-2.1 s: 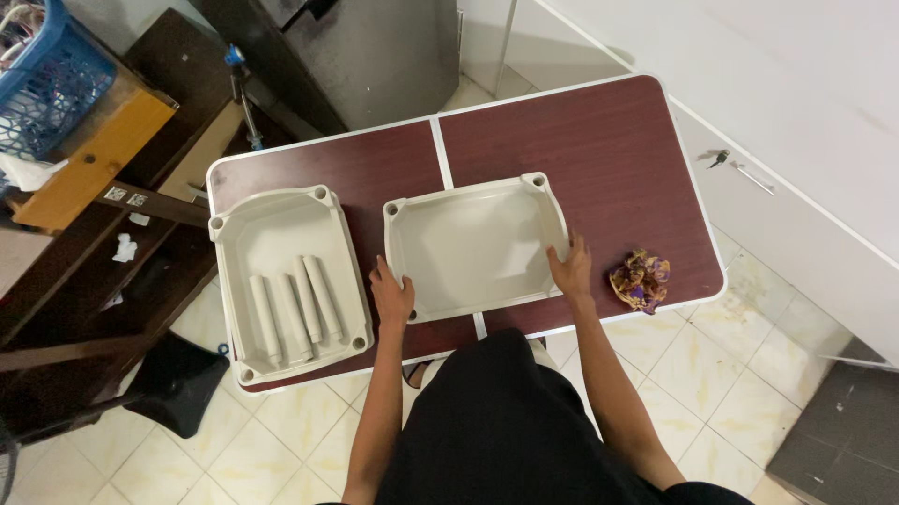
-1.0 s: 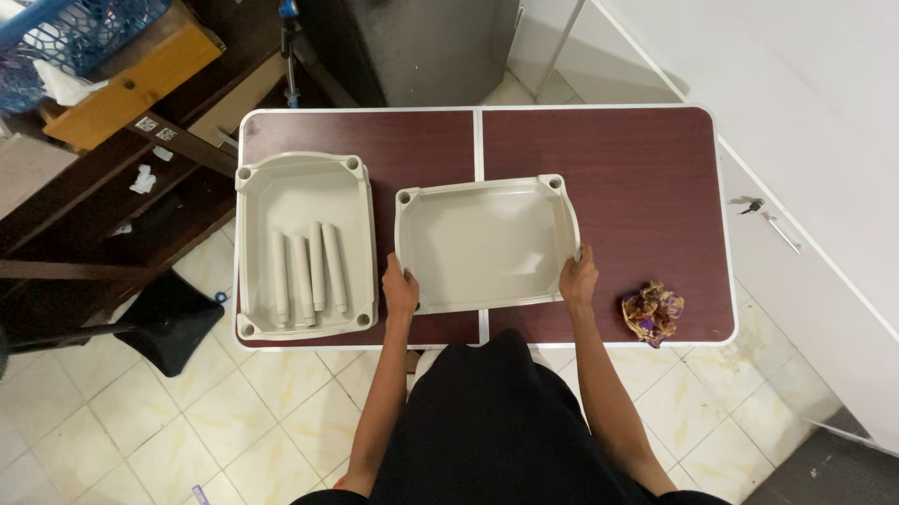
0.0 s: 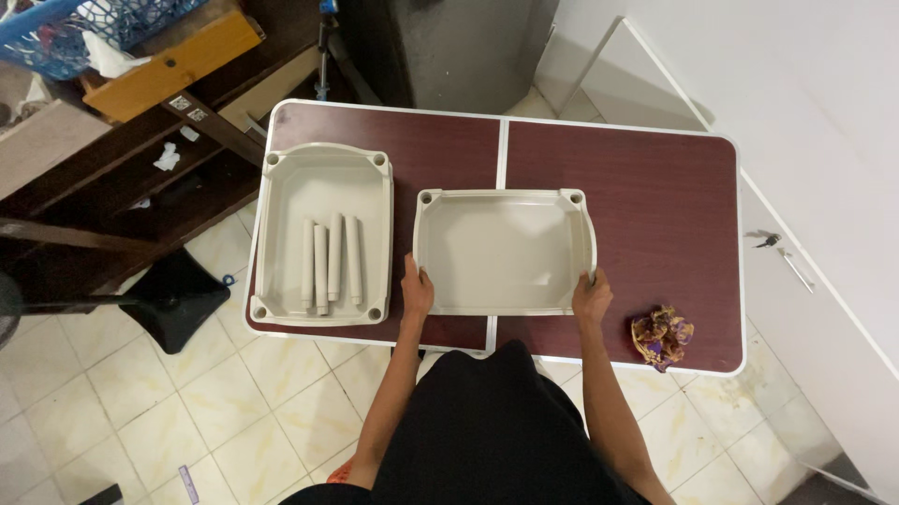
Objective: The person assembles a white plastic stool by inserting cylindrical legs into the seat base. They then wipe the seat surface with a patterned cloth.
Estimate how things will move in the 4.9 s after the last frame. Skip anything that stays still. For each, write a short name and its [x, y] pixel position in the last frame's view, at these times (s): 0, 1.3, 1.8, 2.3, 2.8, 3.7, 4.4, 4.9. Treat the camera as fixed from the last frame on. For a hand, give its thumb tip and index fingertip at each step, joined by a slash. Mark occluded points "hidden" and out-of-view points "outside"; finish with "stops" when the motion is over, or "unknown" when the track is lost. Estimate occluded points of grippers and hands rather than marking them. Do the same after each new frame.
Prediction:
off-white plastic tray-shaped seat: [503, 254] [506, 239] [402, 185] [304, 234] [304, 237] [303, 245] stops
left hand: [422, 269]/[416, 250] [420, 256]/[420, 250] [346, 277]/[352, 275] [302, 324]/[312, 329] [303, 325]/[311, 330] [314, 372]/[336, 366] [317, 400]/[335, 391] [199, 285]/[171, 276]
right hand: [585, 272]/[587, 273] [589, 256]/[596, 261] [455, 217]/[484, 195] [361, 233]/[368, 223] [362, 233]/[369, 221] [458, 266]/[458, 261] [470, 298]/[469, 292] [366, 241]/[389, 210]

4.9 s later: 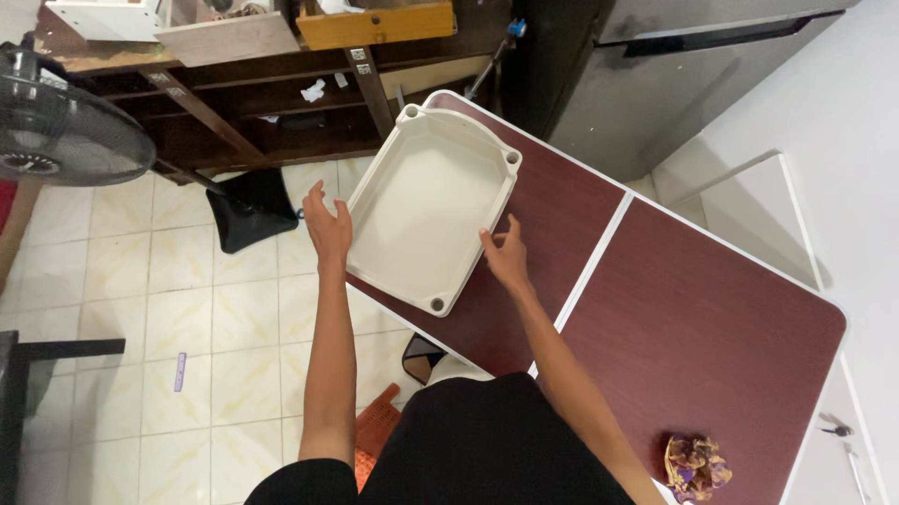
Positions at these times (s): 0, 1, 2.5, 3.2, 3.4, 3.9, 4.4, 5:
off-white plastic tray-shaped seat: [428, 208] [484, 201] [613, 308] [610, 309] [609, 309] [618, 312] [613, 309] [608, 319]
purple and yellow patterned cloth: [697, 467] [697, 467] [697, 467] [697, 467] [697, 467] [697, 467] [701, 449] [702, 405]
left hand: [336, 201]/[320, 183] [423, 167]/[425, 146] [619, 256]/[640, 243] [611, 264]/[638, 246] [608, 268]/[639, 246] [596, 239]/[597, 201] [550, 266]/[543, 238] [552, 261]/[555, 229]
right hand: [483, 233]/[511, 216] [525, 252]/[546, 242] [588, 352]/[596, 368] [588, 349]/[592, 364] [588, 349]/[594, 365] [622, 366]/[595, 386] [703, 430]/[750, 449] [735, 391]/[748, 386]

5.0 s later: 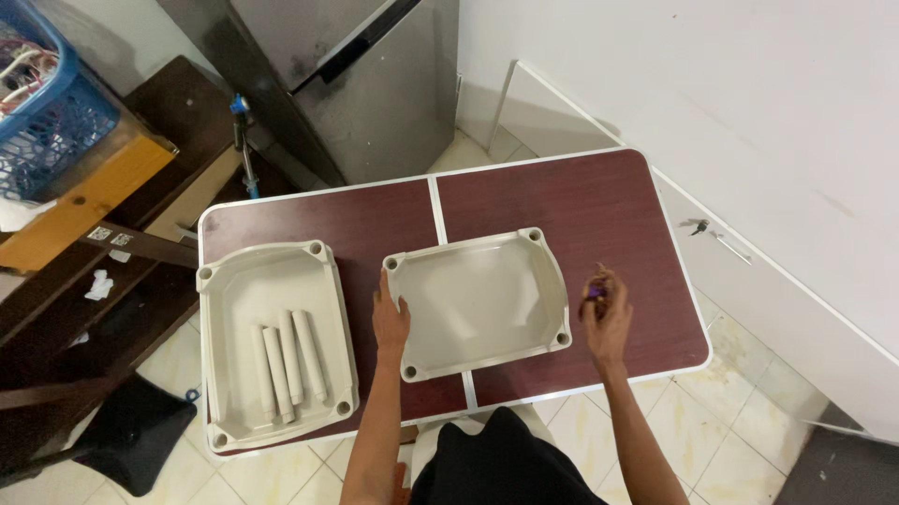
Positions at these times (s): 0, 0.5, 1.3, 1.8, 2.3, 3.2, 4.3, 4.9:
purple and yellow patterned cloth: [597, 295] [521, 294] [518, 260] [525, 308] [520, 284] [523, 322] [520, 315] [518, 275]
right hand: [588, 297]/[594, 284] [496, 310]/[510, 285] [483, 269]/[498, 247] [496, 328]/[506, 301] [493, 299]/[504, 273] [503, 338]/[507, 311] [496, 333]/[499, 306] [498, 289]/[499, 263]

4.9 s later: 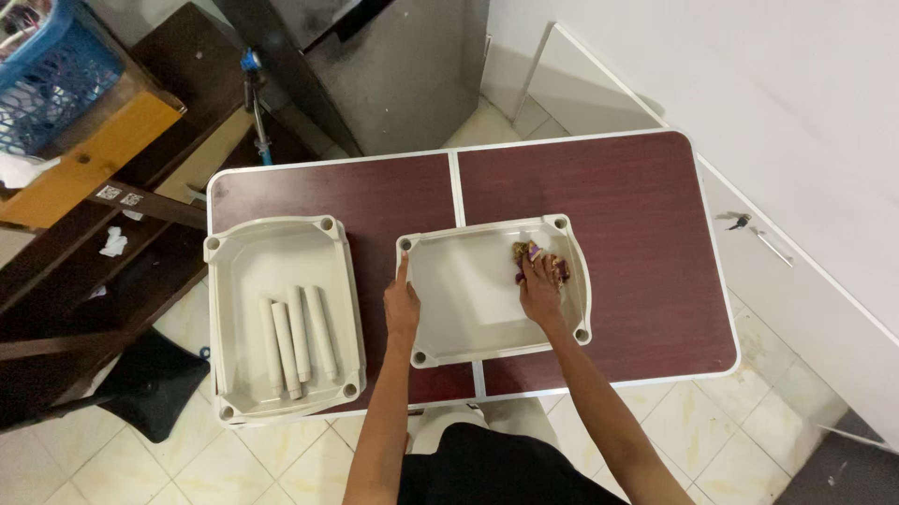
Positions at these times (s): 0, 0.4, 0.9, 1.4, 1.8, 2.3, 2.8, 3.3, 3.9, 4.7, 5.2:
purple and yellow patterned cloth: [541, 265] [538, 251] [542, 306] [542, 303] [540, 265] [540, 254] [544, 309] [541, 274] [537, 249] [543, 303] [538, 251]
right hand: [522, 281]/[526, 254] [519, 267]/[525, 239] [523, 328]/[525, 299] [524, 321]/[525, 293] [523, 284]/[525, 254] [522, 273]/[525, 244] [524, 328]/[529, 300] [522, 291]/[526, 262] [519, 266]/[523, 236] [523, 321]/[526, 291] [521, 265]/[524, 235]

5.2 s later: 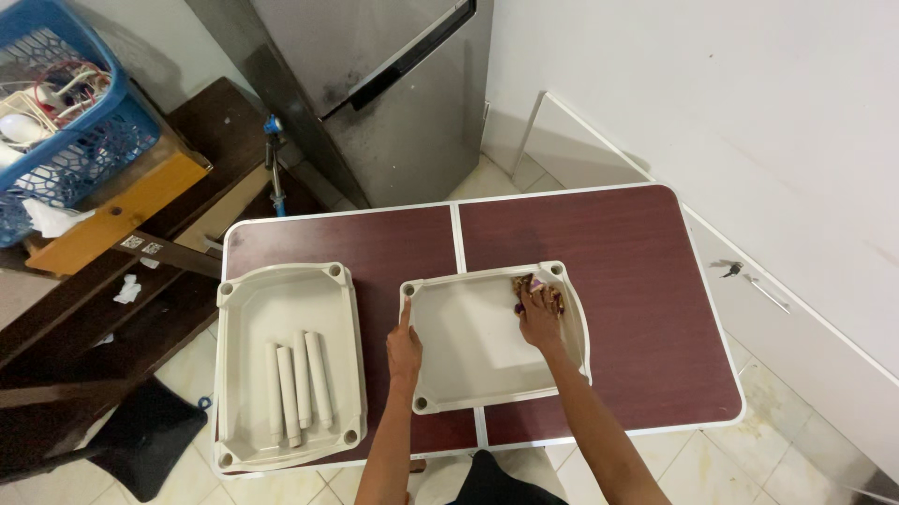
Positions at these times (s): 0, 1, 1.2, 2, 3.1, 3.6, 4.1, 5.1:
purple and yellow patterned cloth: [537, 296] [535, 353] [535, 340] [539, 299] [545, 321] [532, 296] [476, 302] [536, 299]
right hand: [520, 310]/[523, 280] [516, 373]/[518, 342] [516, 359]/[518, 329] [519, 316]/[522, 285] [527, 338]/[531, 305] [508, 310]/[517, 282] [453, 326]/[458, 299] [514, 309]/[524, 285]

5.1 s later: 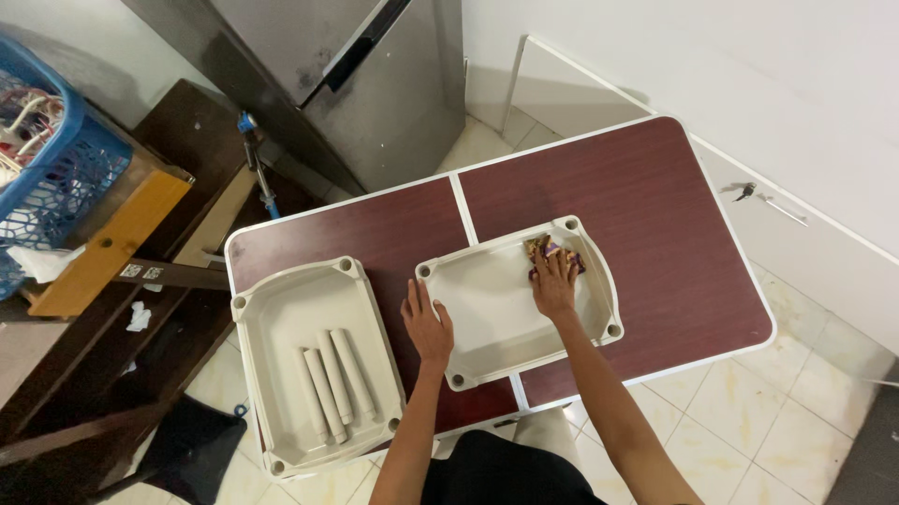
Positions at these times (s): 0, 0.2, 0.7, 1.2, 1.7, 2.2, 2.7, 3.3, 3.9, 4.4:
purple and yellow patterned cloth: [553, 260] [549, 261] [506, 270] [459, 289] [553, 256] [493, 278] [464, 287] [553, 260] [480, 286] [506, 276]
right hand: [533, 273]/[539, 247] [515, 272]/[532, 244] [478, 289]/[488, 260] [454, 316]/[442, 293] [535, 272]/[536, 251] [467, 297]/[475, 270] [464, 314]/[451, 290] [533, 279]/[537, 252] [464, 310]/[462, 281] [496, 301]/[487, 278]

